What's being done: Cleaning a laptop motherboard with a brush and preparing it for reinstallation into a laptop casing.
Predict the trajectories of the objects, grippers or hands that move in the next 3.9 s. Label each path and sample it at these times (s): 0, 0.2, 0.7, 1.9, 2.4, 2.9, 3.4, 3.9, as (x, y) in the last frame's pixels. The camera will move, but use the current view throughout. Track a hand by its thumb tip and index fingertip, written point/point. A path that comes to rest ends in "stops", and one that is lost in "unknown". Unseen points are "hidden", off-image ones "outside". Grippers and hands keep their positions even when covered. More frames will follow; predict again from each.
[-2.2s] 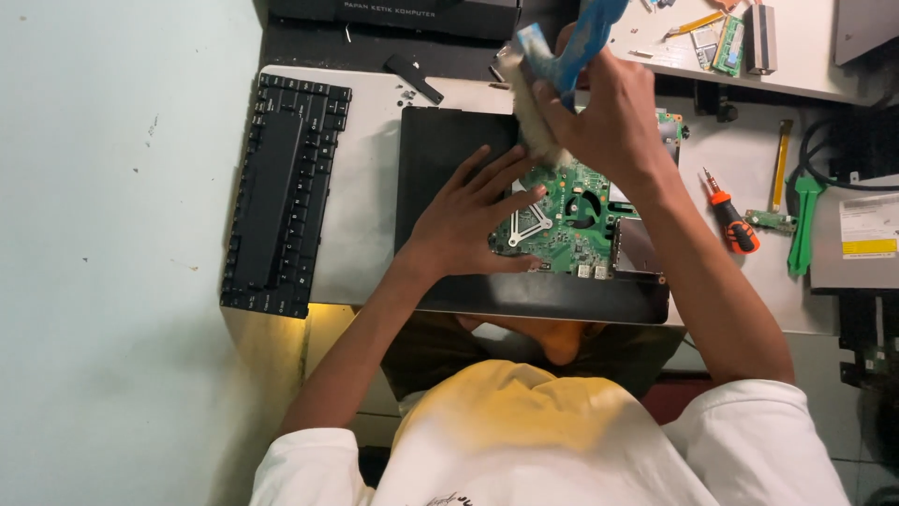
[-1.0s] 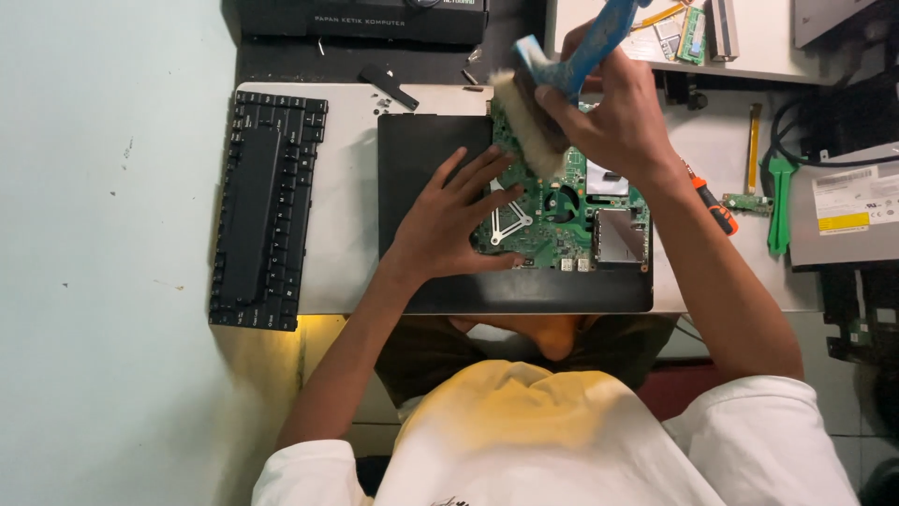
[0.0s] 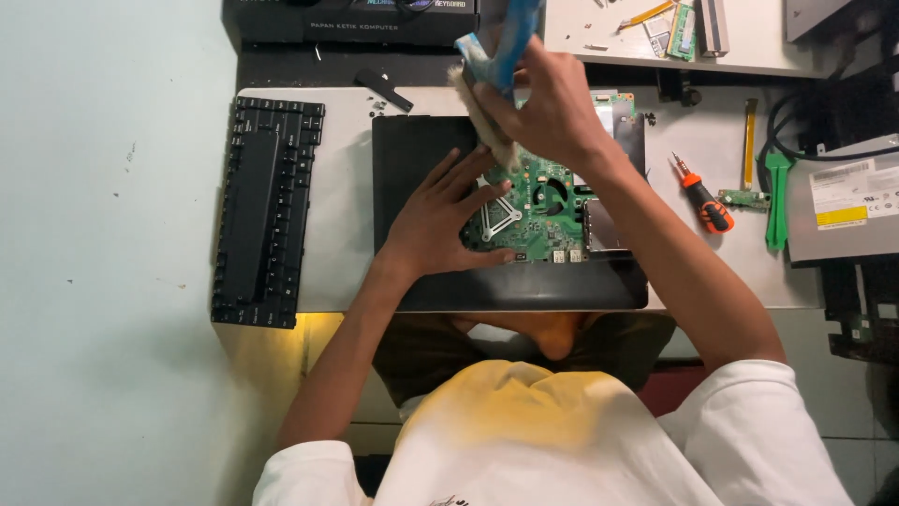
blue-handled cleaning brush: (496, 73) (522, 54) (601, 70) (512, 102) (555, 77) (634, 122) (498, 126) (568, 143)
left hand: (513, 253)/(513, 183) (514, 253)/(514, 184) (517, 253)/(514, 188) (513, 254)/(511, 185) (516, 256)/(513, 188) (515, 261)/(516, 189) (515, 258)/(509, 188) (515, 266)/(489, 183)
right hand: (479, 86)/(490, 57) (501, 65)/(517, 40) (581, 78)/(599, 60) (497, 122)/(509, 91) (533, 93)/(549, 76) (610, 130)/(636, 105) (494, 150)/(499, 117) (550, 161)/(570, 131)

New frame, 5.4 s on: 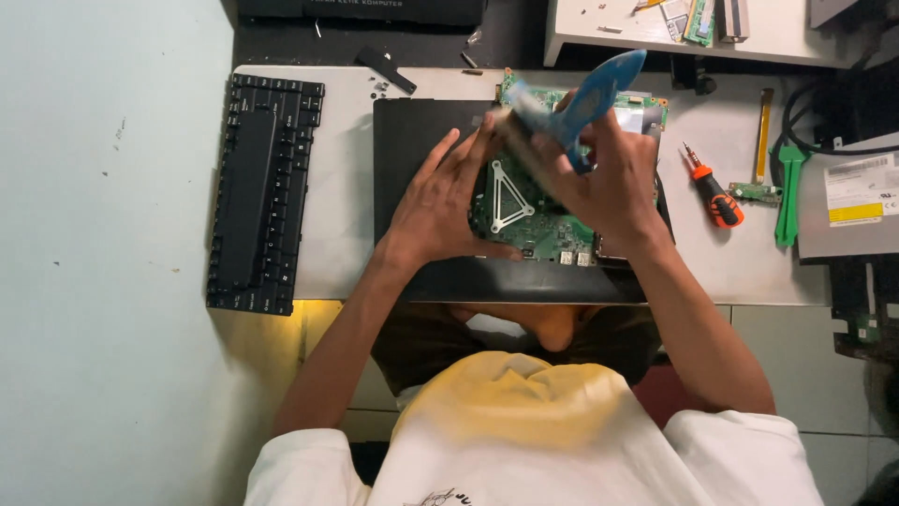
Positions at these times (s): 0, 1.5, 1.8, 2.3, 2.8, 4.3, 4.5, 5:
blue-handled cleaning brush: (559, 125) (577, 130) (512, 143) (532, 133) (518, 225) (636, 173) (546, 238) (715, 142)
left hand: (528, 264)/(493, 117) (531, 263)/(487, 113) (526, 260)/(480, 120) (534, 248)/(480, 116) (531, 246)/(494, 127) (534, 249)/(506, 131) (534, 252)/(522, 141) (531, 250)/(522, 145)
right hand: (544, 140)/(565, 107) (552, 150)/(574, 114) (506, 154)/(515, 146) (518, 144)/(533, 117) (518, 223)/(516, 198) (603, 196)/(628, 160) (549, 253)/(560, 224) (678, 143)/(719, 130)

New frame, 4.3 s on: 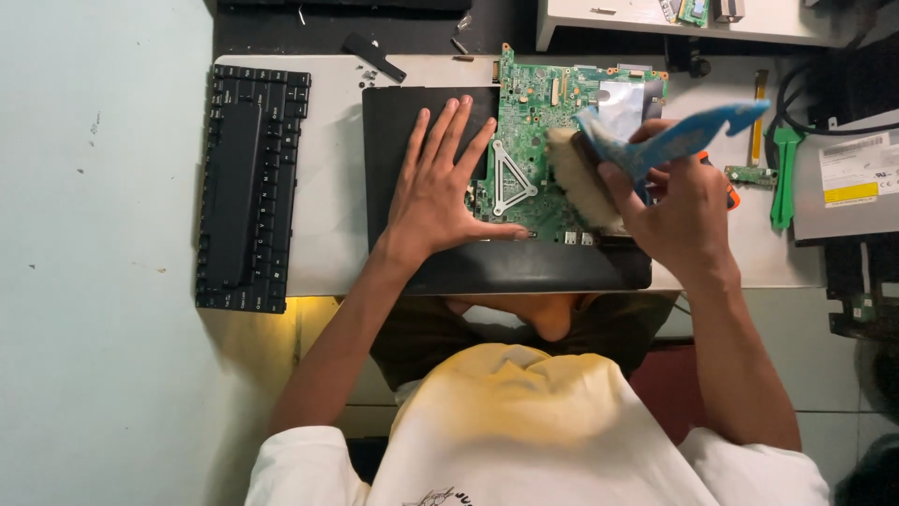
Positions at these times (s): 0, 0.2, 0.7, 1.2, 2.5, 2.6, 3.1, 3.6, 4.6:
blue-handled cleaning brush: (632, 157) (542, 227) (711, 124) (698, 197) (468, 283) (473, 268) (495, 232) (469, 257) (460, 263)
left hand: (530, 238)/(498, 119) (530, 242)/(515, 128) (527, 240)/(515, 132) (525, 237)/(517, 131) (501, 180)/(505, 147) (501, 178)/(502, 151) (497, 157)/(505, 148) (497, 162)/(504, 153) (494, 170)/(504, 160)
right hand: (598, 182)/(623, 144) (545, 242)/(556, 212) (674, 126)/(715, 111) (675, 201)/(700, 189) (496, 272)/(464, 261) (488, 272)/(471, 259) (499, 249)/(480, 231) (516, 257)/(470, 239) (488, 257)/(458, 249)

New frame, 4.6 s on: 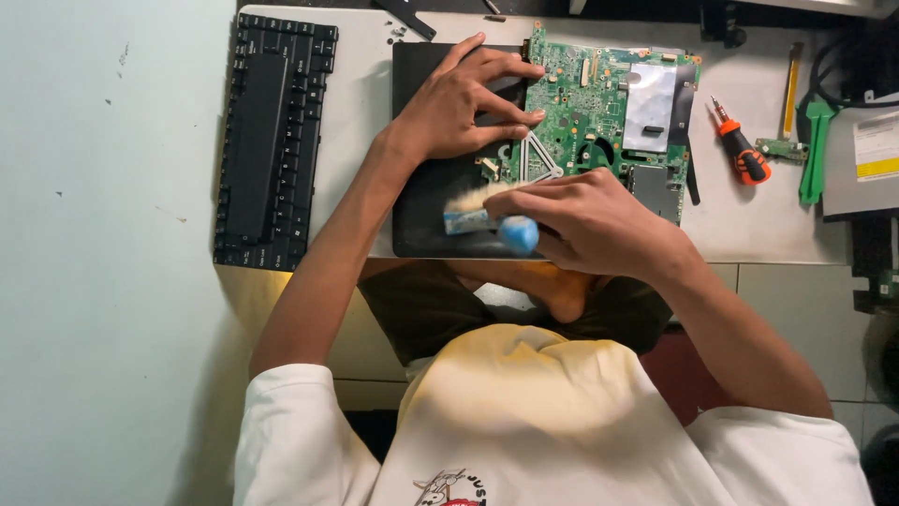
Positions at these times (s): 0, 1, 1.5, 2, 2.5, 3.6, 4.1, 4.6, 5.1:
blue-handled cleaning brush: (494, 218) (504, 236) (534, 232) (679, 84) (582, 19) (656, 71) outside (572, 15) (751, 30)
right hand: (524, 213)/(493, 204) (530, 219)/(492, 217) (553, 238)/(537, 215) (644, 97)/(677, 67) (572, 20)/outside (630, 79)/(658, 55) (522, 2)/outside (559, 33)/outside (727, 24)/(766, 9)

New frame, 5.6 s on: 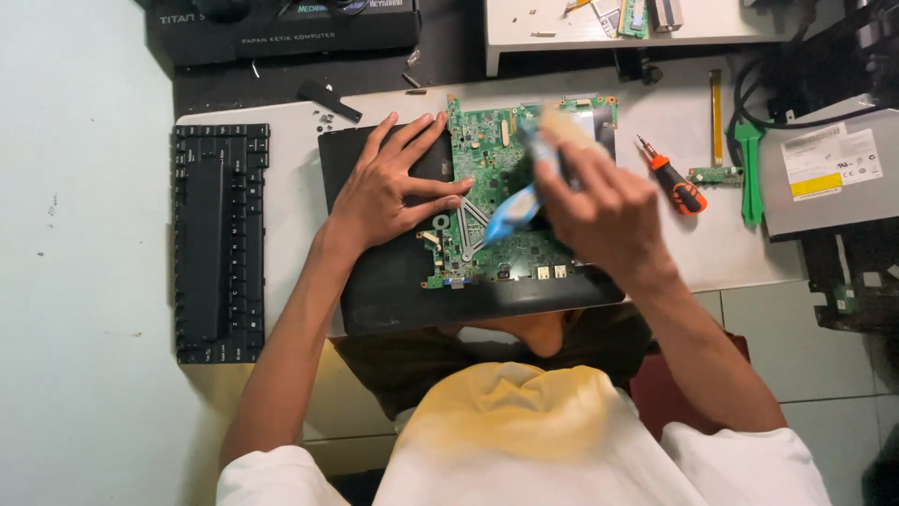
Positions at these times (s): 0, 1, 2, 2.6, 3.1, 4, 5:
blue-handled cleaning brush: (537, 180) (522, 68) (551, 161) (545, 155) (518, 174) (477, 132) (570, 156)
left hand: (458, 203)/(472, 184) (458, 201)/(472, 187) (468, 229)/(471, 193) stops
right hand: (551, 166)/(540, 149) (498, 88)/(521, 57) (546, 177)/(553, 133) (533, 169)/(545, 139) (503, 192)/(511, 159) (498, 139)/(487, 114) (553, 178)/(551, 149)

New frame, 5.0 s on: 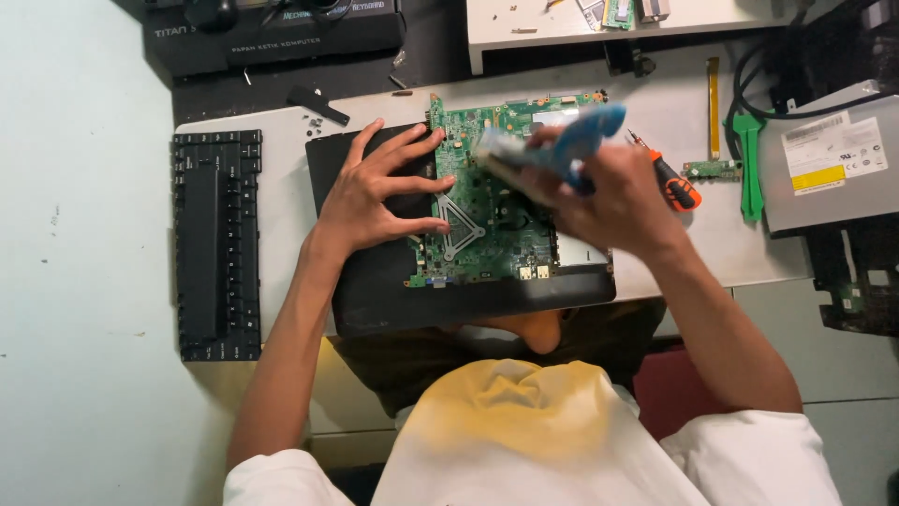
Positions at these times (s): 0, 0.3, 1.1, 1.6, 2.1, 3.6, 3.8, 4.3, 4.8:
blue-handled cleaning brush: (551, 155) (489, 154) (451, 69) (498, 109) (483, 214) (440, 273) (437, 303) (665, 177) (660, 165)
right hand: (534, 177)/(532, 148) (502, 165)/(496, 135) (448, 95)/(448, 63) (488, 125)/(488, 103) (523, 215)/(477, 193) (449, 283)/(436, 266) (469, 299)/(438, 282) (635, 182)/(661, 160) (627, 171)/(652, 150)

